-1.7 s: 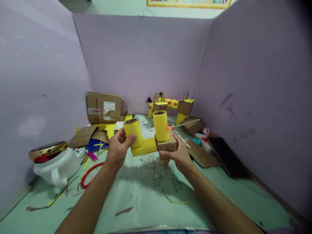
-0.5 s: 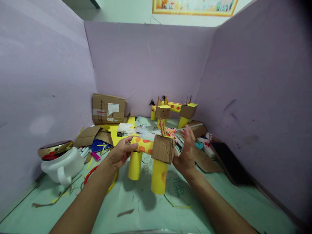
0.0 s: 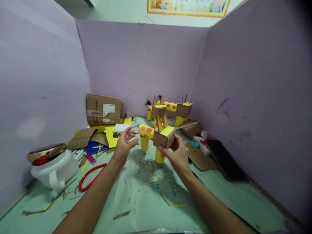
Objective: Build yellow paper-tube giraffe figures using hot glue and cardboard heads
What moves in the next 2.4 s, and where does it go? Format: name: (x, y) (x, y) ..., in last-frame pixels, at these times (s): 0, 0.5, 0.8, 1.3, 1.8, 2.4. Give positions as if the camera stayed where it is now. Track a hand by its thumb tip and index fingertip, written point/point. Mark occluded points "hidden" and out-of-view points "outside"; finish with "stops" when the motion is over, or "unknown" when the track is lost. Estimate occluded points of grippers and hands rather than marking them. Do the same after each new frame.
left hand: (138, 138)/(132, 128) (160, 148)/(154, 135) (155, 146)/(151, 136) (153, 155)/(148, 140) (150, 152)/(149, 156) (147, 157)/(151, 159)
right hand: (158, 146)/(169, 134) (159, 152)/(167, 139) (166, 155)/(163, 144) (168, 154)/(167, 143) (163, 156)/(165, 144) (152, 157)/(153, 151)

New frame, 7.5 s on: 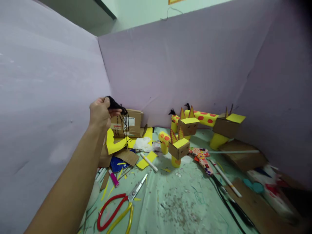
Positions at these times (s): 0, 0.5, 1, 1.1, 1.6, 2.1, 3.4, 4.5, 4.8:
black yarn: (118, 109) outside (120, 175) (119, 160) (119, 170) (114, 174) (131, 180) (169, 216) (169, 218)
left hand: (109, 100)/(111, 101) outside (121, 155)/(118, 156) (119, 145)/(115, 145) (117, 154)/(117, 160) (113, 155)/(112, 163) (120, 170)/(124, 162) (171, 205)/(170, 211) (171, 205)/(170, 212)

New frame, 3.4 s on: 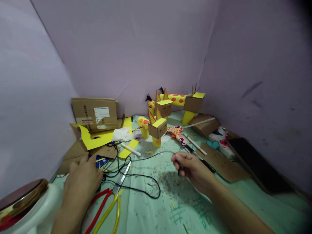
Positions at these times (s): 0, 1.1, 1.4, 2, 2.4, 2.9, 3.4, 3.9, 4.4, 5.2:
black yarn: (111, 172) (156, 191) (156, 192) (157, 192) (159, 192) (161, 188) (161, 187) (161, 186) (160, 186) (159, 193)
left hand: (97, 166)/(101, 157) (156, 180)/(156, 186) (156, 180)/(156, 187) (160, 180)/(157, 181) (163, 185)/(157, 186) (163, 182)/(159, 184) (163, 187)/(159, 187) (163, 187)/(159, 187) (157, 184)/(156, 184) (158, 187)/(160, 187)
right hand: (173, 156)/(171, 162) (159, 180)/(156, 178) (157, 187)/(159, 182) (159, 183)/(162, 182) (159, 186)/(161, 183) (166, 178)/(167, 176) (171, 172)/(171, 170) (171, 173)/(171, 171) (170, 171)/(171, 170) (159, 192)/(162, 189)

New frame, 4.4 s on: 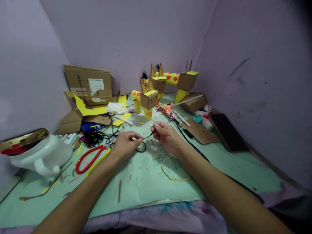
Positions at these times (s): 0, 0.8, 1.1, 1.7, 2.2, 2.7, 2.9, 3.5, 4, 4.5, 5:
black yarn: (145, 139) (144, 145) (143, 141) (145, 141) (144, 144) (146, 145) (146, 146) (144, 144) (146, 148) (144, 144) (143, 145)
right hand: (153, 124)/(154, 128) (143, 142)/(146, 143) (148, 136)/(150, 137) (147, 134)/(149, 135) (143, 140)/(145, 139) (145, 140)/(146, 140) (145, 140)/(148, 141) (144, 137)/(147, 141) (145, 140)/(148, 144) (145, 136)/(145, 137) (142, 139)/(136, 137)

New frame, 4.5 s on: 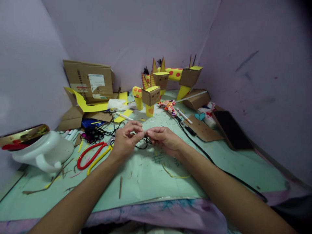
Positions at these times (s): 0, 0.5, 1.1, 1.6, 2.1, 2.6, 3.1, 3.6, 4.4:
black yarn: (145, 141) (144, 142) (144, 140) (144, 143) (141, 130) (144, 128) (146, 130) (147, 131) (145, 138)
left hand: (145, 133)/(143, 136) (146, 134)/(145, 136) (144, 130)/(145, 128) (147, 136)/(145, 138) (137, 125)/(134, 129) (139, 125)/(137, 128) (142, 129)/(141, 133) (140, 131)/(142, 136) (142, 135)/(142, 143)
right hand: (146, 133)/(146, 134) (143, 136)/(137, 134) (146, 134)/(147, 136) (145, 138)/(146, 142) (145, 132)/(145, 134) (151, 128)/(150, 128) (155, 128)/(153, 128) (155, 129)/(155, 129) (147, 139)/(139, 134)

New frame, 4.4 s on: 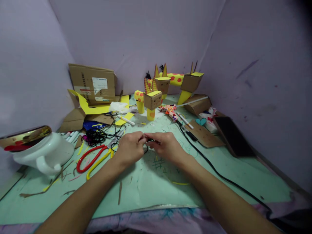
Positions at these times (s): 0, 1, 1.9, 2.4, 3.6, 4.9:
black yarn: (146, 142) (147, 140) (147, 147) (148, 144) (144, 146) (141, 147)
left hand: (143, 139)/(143, 147) (147, 137)/(145, 136) (151, 140)/(146, 134) (150, 140)/(146, 132) (148, 136)/(144, 139) (145, 135)/(143, 139)
right hand: (148, 143)/(140, 138) (147, 138)/(148, 138) (148, 142)/(148, 141) (148, 137)/(148, 139) (144, 140)/(144, 145) (140, 146)/(139, 138)

